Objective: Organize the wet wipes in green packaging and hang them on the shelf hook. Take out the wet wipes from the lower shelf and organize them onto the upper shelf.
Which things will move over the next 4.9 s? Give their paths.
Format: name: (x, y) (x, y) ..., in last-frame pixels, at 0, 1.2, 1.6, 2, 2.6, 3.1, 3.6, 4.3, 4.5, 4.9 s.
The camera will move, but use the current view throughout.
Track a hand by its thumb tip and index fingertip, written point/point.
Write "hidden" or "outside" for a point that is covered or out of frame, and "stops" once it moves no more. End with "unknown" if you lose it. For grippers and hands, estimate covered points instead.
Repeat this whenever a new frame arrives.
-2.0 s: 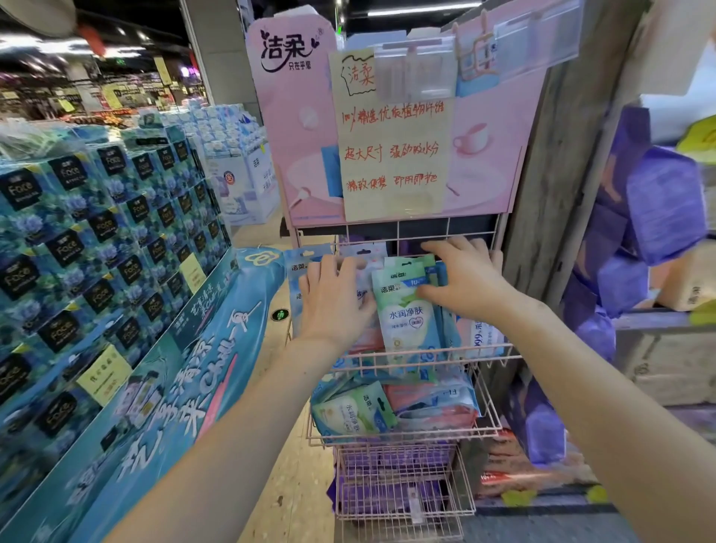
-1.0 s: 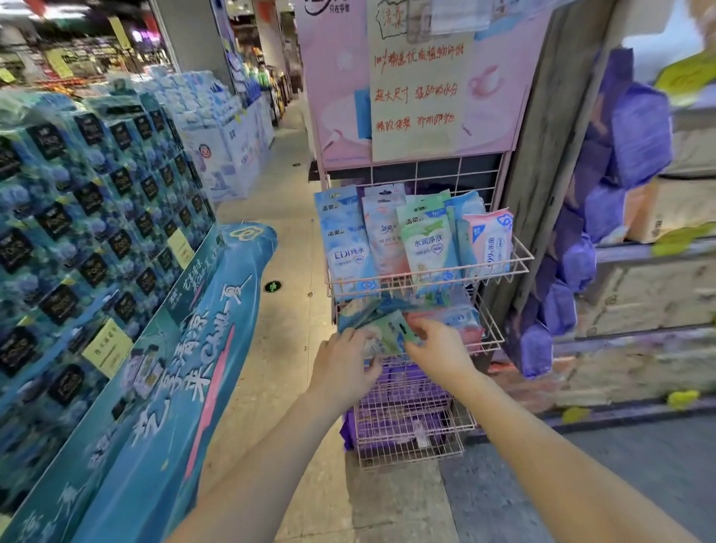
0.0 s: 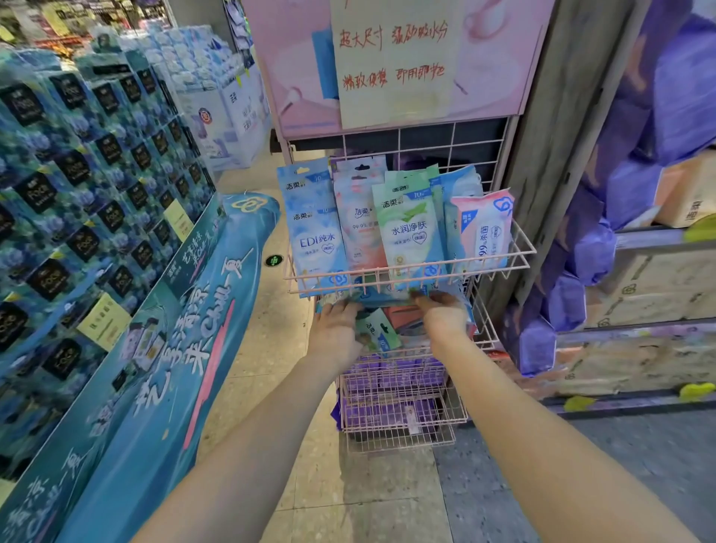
green wet wipes pack: (377, 331) (376, 334) (373, 333) (372, 300) hidden hidden hidden hidden hidden hidden
green wet wipes pack: hidden (434, 359) (406, 367) (403, 322) (414, 204) (438, 224) (442, 239) (434, 239) stops
left hand: (366, 333)/(361, 305) (380, 330)/(370, 318) (385, 306)/(383, 296) (381, 257)/(394, 256) (415, 234)/(385, 193) (427, 253)/(402, 211) (409, 241)/(377, 232) (395, 339)/(386, 323) (399, 325)/(389, 323) (399, 312)/(380, 304)
right hand: (411, 293)/(418, 293) (457, 330)/(449, 325) (436, 330)/(426, 314) (434, 264)/(426, 244) (426, 188)/(426, 171) (438, 218)/(454, 208) (444, 247)/(478, 221) (433, 333)/(443, 321) (433, 324)/(442, 317) (427, 313)/(432, 312)

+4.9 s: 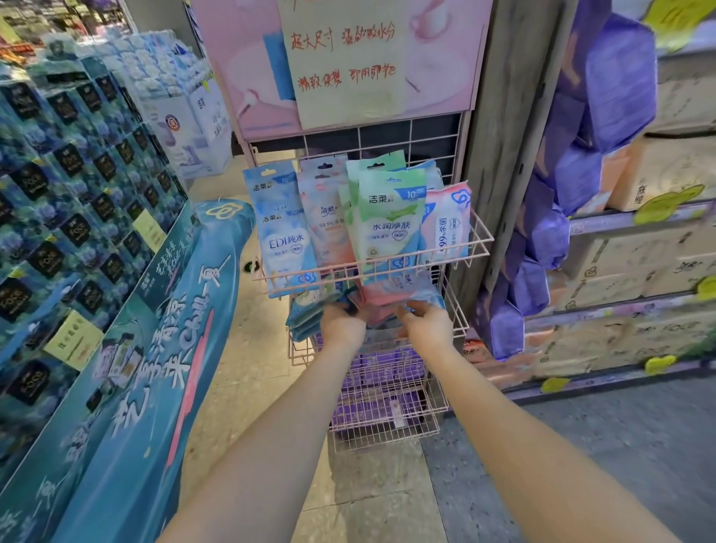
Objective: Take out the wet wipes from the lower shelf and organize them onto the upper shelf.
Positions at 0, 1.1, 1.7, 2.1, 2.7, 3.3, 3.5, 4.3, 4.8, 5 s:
pink and white wet wipes pack: hidden (375, 325) (355, 359) (326, 286) (317, 178) (316, 233) (293, 206) hidden hidden hidden
pink and white wet wipes pack: (392, 293) (415, 317) (397, 343) (397, 308) (407, 303) (375, 261) (353, 232) (324, 229) stops
left hand: (372, 306)/(353, 300) (382, 365)/(364, 318) (364, 363)/(357, 346) (318, 298)/(313, 277) (313, 194)/(301, 174) (318, 227)/(277, 212) (316, 215)/(334, 218) (324, 242)/(279, 213) (356, 332)/(347, 322) (333, 327)/(313, 298)
right hand: (398, 305)/(404, 304) (418, 339)/(429, 330) (409, 369)/(411, 328) (403, 324)/(400, 300) (415, 317)/(414, 294) (384, 276)/(392, 250) (364, 245)/(368, 221) (389, 302)/(389, 292) (398, 322)/(399, 315) (397, 318)/(398, 308)

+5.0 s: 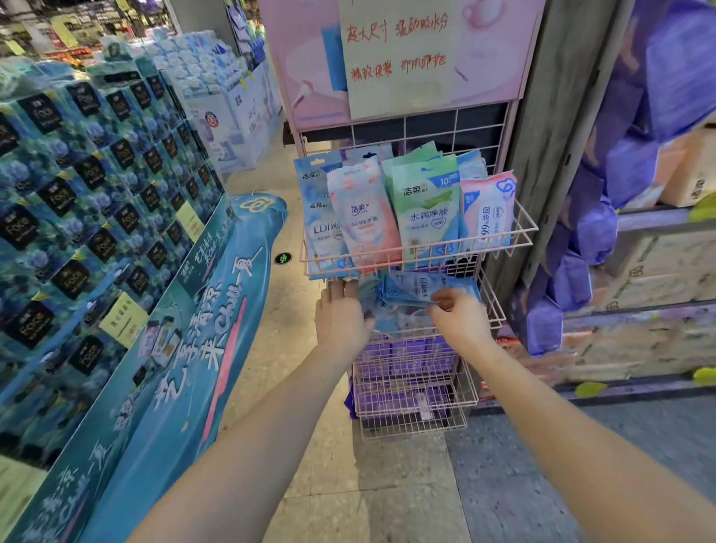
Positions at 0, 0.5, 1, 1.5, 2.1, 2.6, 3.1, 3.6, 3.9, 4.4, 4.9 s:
green wet wipes pack: hidden hidden (405, 305) (443, 280) (437, 196) (429, 204) stops
blue EDI wet wipes pack: (420, 288) (420, 288) (420, 288) (420, 288) (420, 288) (420, 288) (420, 288) (420, 288) (452, 276) (463, 282) (429, 322)
left hand: (370, 312)/(351, 284) (359, 306)/(358, 287) (378, 317)/(362, 300) (410, 302)/(406, 292) (424, 220)/(405, 214) (417, 217)/(394, 219) (397, 306)/(386, 295) (400, 311)/(399, 286) (396, 308)/(394, 302) (429, 325)/(425, 313) (410, 336)/(405, 326)
right hand: (433, 305)/(434, 296) (395, 316)/(399, 312) (401, 315)/(401, 311) (441, 292)/(447, 270) (450, 200)/(457, 194) (443, 216)/(456, 195) (430, 316)/(439, 318) (424, 310)/(430, 303) (427, 316)/(424, 308) (433, 307)/(435, 297) (422, 345)/(419, 325)

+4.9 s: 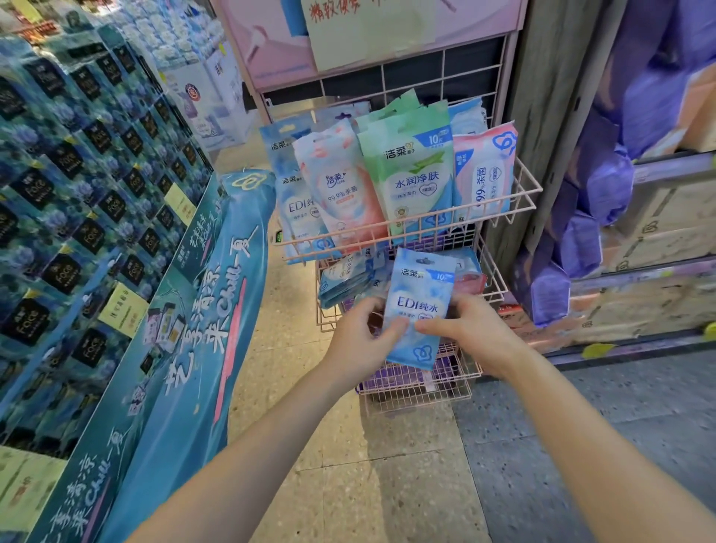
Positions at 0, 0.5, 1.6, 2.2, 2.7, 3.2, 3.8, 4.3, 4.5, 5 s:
blue EDI wet wipes pack: (417, 308) (257, 163) (299, 200) (299, 200) (299, 200) (299, 200) (299, 200) hidden hidden hidden
bunch of blue EDI wet wipes packs: (349, 278) (349, 278) (340, 281) (359, 274) (379, 275) (395, 302) (397, 300) (318, 169) (301, 148) (296, 188)
left hand: (403, 318)/(397, 307) (262, 179)/(237, 165) (322, 298)/(313, 285) (348, 299)/(329, 272) (367, 301)/(352, 283) (365, 289)/(376, 303) (359, 306)/(363, 304) (272, 209)/(261, 180) (288, 185)/(278, 171) (280, 218)/(268, 214)
right hand: (417, 327)/(413, 305) (371, 276)/(367, 258) (371, 303)/(373, 291) (389, 312)/(388, 305) (360, 293)/(369, 287) (399, 310)/(394, 299) (413, 299)/(414, 286) (338, 186)/(357, 153) (308, 149)/(316, 112) (300, 193)/(310, 167)

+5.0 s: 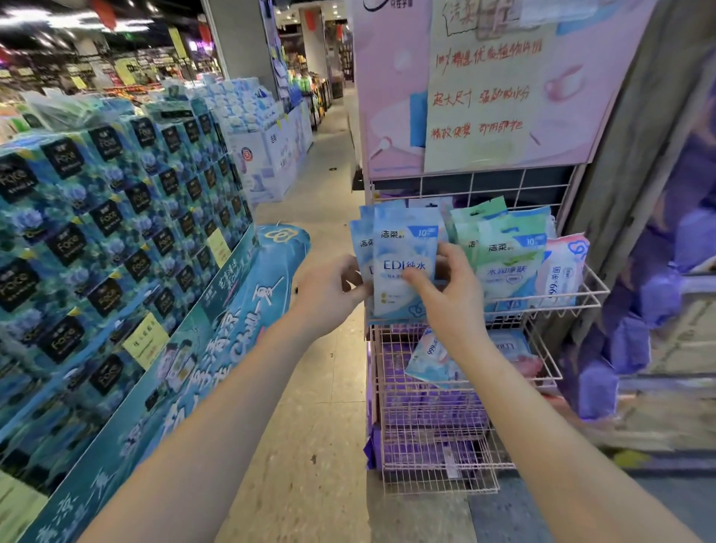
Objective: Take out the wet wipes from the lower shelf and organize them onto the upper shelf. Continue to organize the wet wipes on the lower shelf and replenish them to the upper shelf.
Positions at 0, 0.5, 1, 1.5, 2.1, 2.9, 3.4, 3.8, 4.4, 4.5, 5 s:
bunch of blue EDI wet wipes packs: (401, 261) (391, 248) (393, 263) (390, 266) (400, 268) stops
pink and white wet wipes pack: (518, 369) (518, 369) (518, 369) (518, 369) (518, 369) (509, 366) (487, 348) (493, 349) (501, 305) (489, 275) (449, 255)
left hand: (374, 282)/(365, 278) (393, 267)/(379, 252) (391, 270)/(379, 261) (389, 268)/(376, 267) (382, 294)/(357, 303) (473, 367)/(460, 355) (482, 329)/(471, 324) (482, 327)/(457, 319) (470, 322)/(461, 308) (458, 293)/(448, 282) (430, 268)/(415, 270)
right hand: (406, 266)/(421, 247) (398, 250)/(411, 231) (394, 276)/(411, 260) (418, 272)/(431, 259) (445, 323)/(439, 345) (529, 376)/(531, 358) (502, 371)/(504, 339) (499, 355)/(495, 348) (503, 328)/(501, 313) (494, 303)/(497, 284) (468, 275)/(468, 278)

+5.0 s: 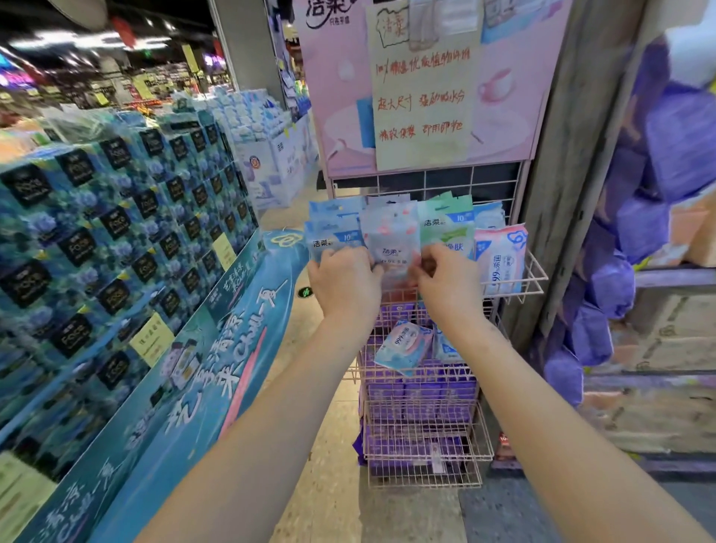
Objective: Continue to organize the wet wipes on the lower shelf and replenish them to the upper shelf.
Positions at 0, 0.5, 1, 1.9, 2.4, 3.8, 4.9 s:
pink and blue wet wipes packs: (500, 259) (500, 259) (500, 259) (495, 260) (494, 262) (503, 244) (487, 399)
left hand: (378, 257)/(366, 260) (379, 265)/(360, 278) (405, 281)/(390, 306) (469, 306)/(464, 315) (484, 277)/(470, 259) (478, 281)/(469, 263) (471, 390)/(452, 383)
right hand: (413, 263)/(414, 267) (413, 266)/(423, 272) (504, 261)/(525, 239) (485, 269)/(481, 250) (483, 270)/(500, 219) (491, 244)/(505, 197) (500, 386)/(474, 360)

